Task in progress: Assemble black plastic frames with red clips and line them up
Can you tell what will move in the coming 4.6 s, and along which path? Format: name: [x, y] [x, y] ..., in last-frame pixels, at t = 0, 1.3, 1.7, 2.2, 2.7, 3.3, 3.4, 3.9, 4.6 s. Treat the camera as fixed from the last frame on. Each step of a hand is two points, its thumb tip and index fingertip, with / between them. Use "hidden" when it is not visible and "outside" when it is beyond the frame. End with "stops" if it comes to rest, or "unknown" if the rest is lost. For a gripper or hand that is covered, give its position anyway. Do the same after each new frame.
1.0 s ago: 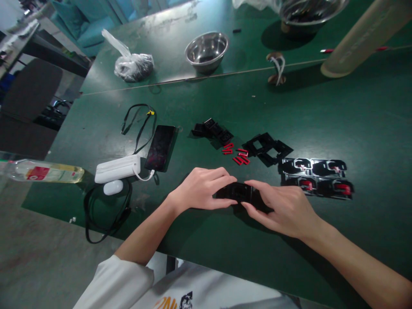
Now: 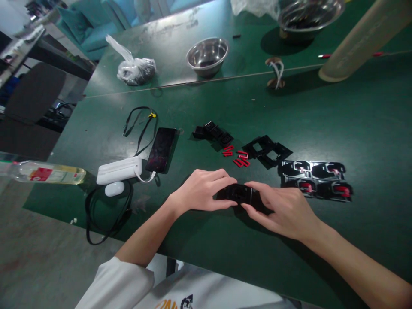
black plastic frame assembly: [241, 195] [241, 186] [241, 189] stops
left hand: [237, 202]/[235, 184] [234, 189]/[234, 182] [237, 191]/[236, 189] [237, 191]/[237, 190] [239, 192]/[236, 190] [242, 190]/[236, 189] stops
right hand: [247, 201]/[246, 186] [251, 192]/[243, 181] [248, 191]/[240, 186] stops

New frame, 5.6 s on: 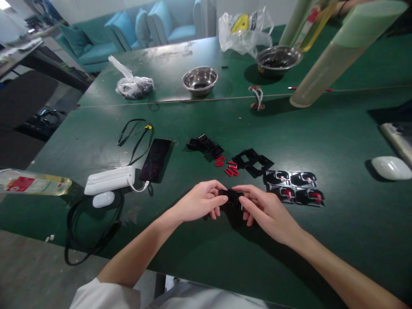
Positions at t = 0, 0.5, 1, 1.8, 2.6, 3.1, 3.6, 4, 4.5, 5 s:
left hand: [231, 199]/[228, 194] [231, 194]/[226, 191] [234, 194]/[228, 195] [230, 203]/[231, 193] [228, 201]/[230, 194] [229, 205]/[231, 196] [222, 197]/[234, 190] [223, 197]/[229, 194] [223, 197]/[229, 195] [228, 203]/[229, 194]
right hand: [239, 197]/[231, 192] [240, 203]/[235, 189] [242, 207]/[237, 202] [242, 203]/[244, 191] [242, 204]/[242, 192] stops

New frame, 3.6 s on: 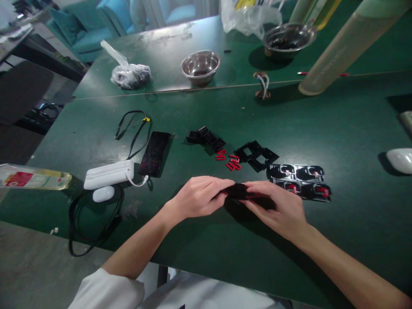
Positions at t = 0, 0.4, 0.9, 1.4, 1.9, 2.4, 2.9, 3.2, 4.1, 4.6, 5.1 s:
left hand: [223, 192]/[236, 185] [224, 192]/[231, 189] [225, 192]/[230, 190] [229, 198]/[230, 189] [230, 196]/[229, 189] [229, 195]/[228, 189] [230, 195]/[228, 188] [229, 195]/[228, 188] [229, 194]/[228, 188] [229, 194]/[228, 190] [230, 195]/[227, 192]

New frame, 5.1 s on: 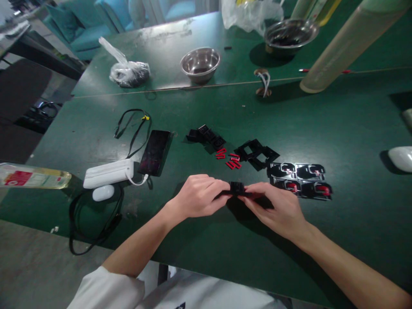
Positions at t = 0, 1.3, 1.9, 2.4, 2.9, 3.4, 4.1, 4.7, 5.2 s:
left hand: [230, 194]/[227, 190] [234, 200]/[231, 187] [232, 201]/[232, 191] [230, 200]/[231, 192] [228, 201]/[229, 193] [228, 199]/[228, 190] [229, 199]/[229, 190] [236, 202]/[230, 186] [223, 176]/[226, 170]
right hand: [244, 196]/[244, 192] [246, 199]/[245, 200] [245, 198]/[242, 197] [245, 199]/[242, 198] [245, 199]/[247, 200] [251, 194]/[247, 198] [247, 197]/[243, 199] [246, 193]/[245, 195] [245, 199]/[244, 201]

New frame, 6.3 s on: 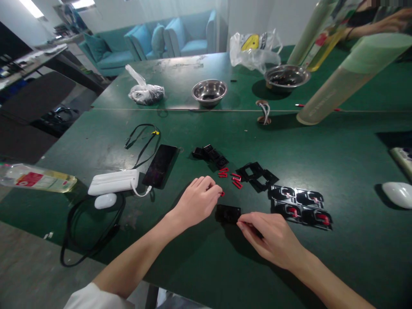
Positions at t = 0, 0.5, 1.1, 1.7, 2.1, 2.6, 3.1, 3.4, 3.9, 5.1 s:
small red clip: [221, 194] [222, 193] [225, 192] [231, 202] [238, 212] [240, 215] stops
left hand: [218, 193]/[219, 194] [219, 192]/[218, 194] [223, 193]/[220, 195] [230, 204]/[227, 204] [235, 216]/[231, 214] [234, 215]/[233, 211] [237, 220]/[233, 214] [236, 219]/[234, 215] [238, 225]/[234, 215] [235, 227]/[229, 205]
right hand: [242, 224]/[239, 225] [243, 223]/[239, 222] [242, 223]/[240, 221] [246, 213]/[242, 207] [242, 215]/[240, 209] [242, 216]/[242, 211] [242, 216]/[241, 211] [242, 219]/[239, 213] stops

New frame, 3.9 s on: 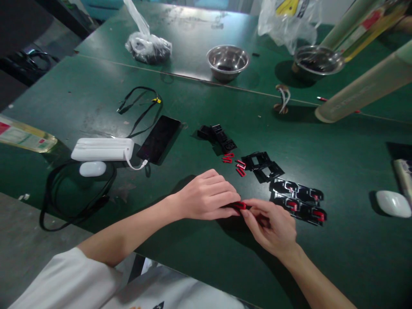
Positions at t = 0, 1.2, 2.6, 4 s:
small red clip: [242, 206] [241, 203] [235, 208] [233, 206]
left hand: [240, 212]/[237, 201] [234, 213]/[230, 191] [233, 210]/[228, 195] [232, 210]/[228, 196]
right hand: [243, 208]/[243, 203] [243, 208]/[243, 202] [238, 212]/[235, 207] [236, 210]/[233, 206]

